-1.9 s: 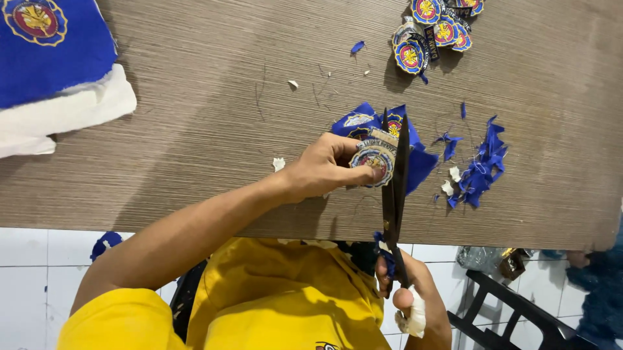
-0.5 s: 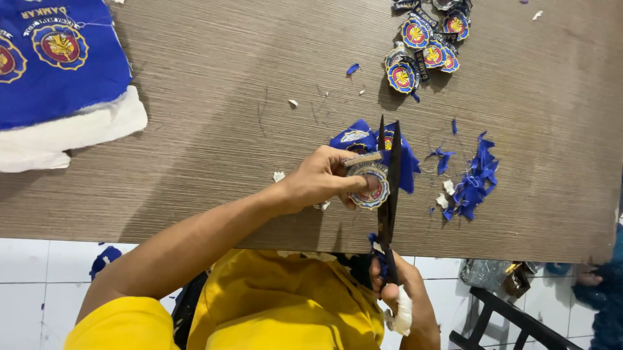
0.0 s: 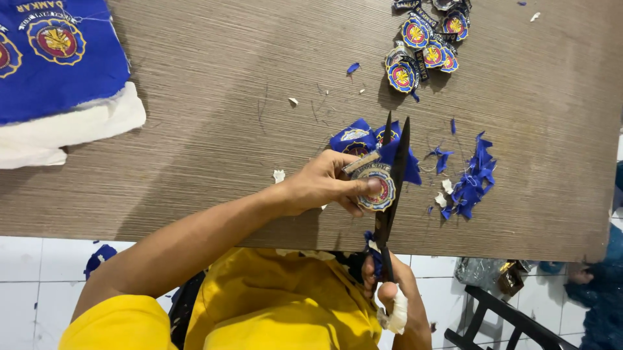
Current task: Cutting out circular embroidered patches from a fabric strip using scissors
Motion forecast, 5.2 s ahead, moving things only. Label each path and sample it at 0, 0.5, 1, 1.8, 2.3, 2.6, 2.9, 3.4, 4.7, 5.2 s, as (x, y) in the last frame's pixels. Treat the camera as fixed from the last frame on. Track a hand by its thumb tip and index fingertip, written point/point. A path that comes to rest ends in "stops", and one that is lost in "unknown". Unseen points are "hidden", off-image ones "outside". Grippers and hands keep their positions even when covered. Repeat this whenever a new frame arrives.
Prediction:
round embroidered patch: (376, 187) (369, 182) (366, 189) (362, 190) (380, 202) (392, 205) (392, 205) (400, 202) (375, 173) (361, 163)
left hand: (377, 187)/(379, 189) (376, 184)/(377, 183) (376, 187)/(370, 191) (372, 188)/(356, 196) (375, 186)/(355, 190) (377, 200)/(330, 197) (380, 208)/(325, 204) (374, 195)/(364, 191) (372, 179)/(370, 158) (369, 167)/(372, 145)
right hand: (394, 288)/(369, 275) (393, 294)/(368, 276) (403, 299)/(376, 281) (402, 299)/(380, 281) (397, 300)/(371, 278) (387, 295)/(364, 276) (386, 299)/(361, 278) (391, 297)/(363, 276) (395, 286)/(377, 276) (386, 284)/(365, 283)

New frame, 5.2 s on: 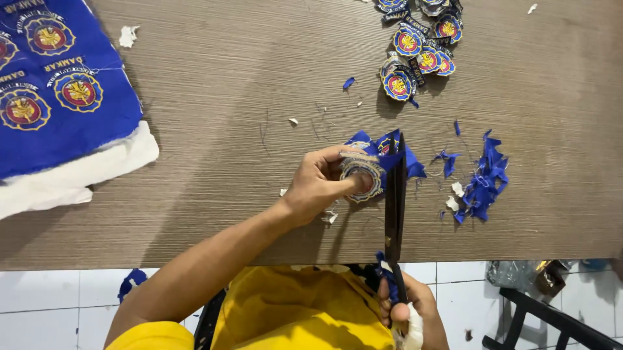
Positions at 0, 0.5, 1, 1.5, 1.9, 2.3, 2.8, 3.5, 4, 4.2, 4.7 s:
large black scissors: (393, 238) (389, 260) (385, 241) (386, 242) stops
round embroidered patch: (362, 177) (358, 179) (358, 185) (359, 188) (359, 190) (357, 189) (355, 192) (354, 194) (348, 194) (351, 193) (358, 186)
left hand: (370, 181)/(371, 158) (366, 168)/(368, 164) (368, 175)/(371, 168) (370, 181)/(371, 176) (369, 183)/(365, 187) (370, 185)/(367, 188) (367, 188)/(374, 182) (369, 189)/(374, 184) (355, 193)/(352, 195) (356, 192)/(364, 191) (367, 178)/(370, 172)
right hand: (400, 296)/(381, 295) (413, 325)/(378, 314) (386, 286)/(379, 294) (393, 296)/(380, 292) (413, 309)/(381, 296) (398, 300)/(386, 297) (403, 306)/(394, 300) (389, 289)/(392, 295) (393, 297)/(400, 298) (391, 302)/(399, 299) (410, 306)/(387, 295)

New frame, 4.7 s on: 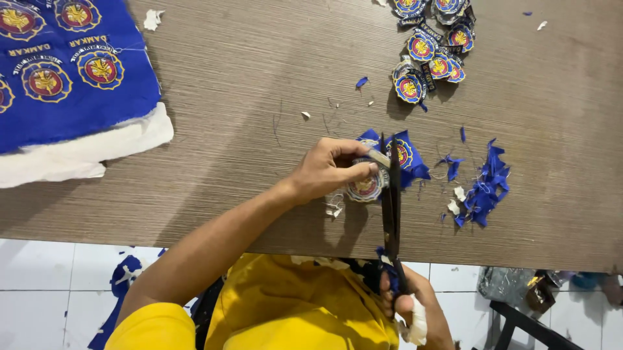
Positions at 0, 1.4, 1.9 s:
round embroidered patch: (366, 179) (372, 205) (370, 203)
left hand: (375, 171)/(378, 165) (382, 179)/(378, 181) (380, 177)/(378, 177)

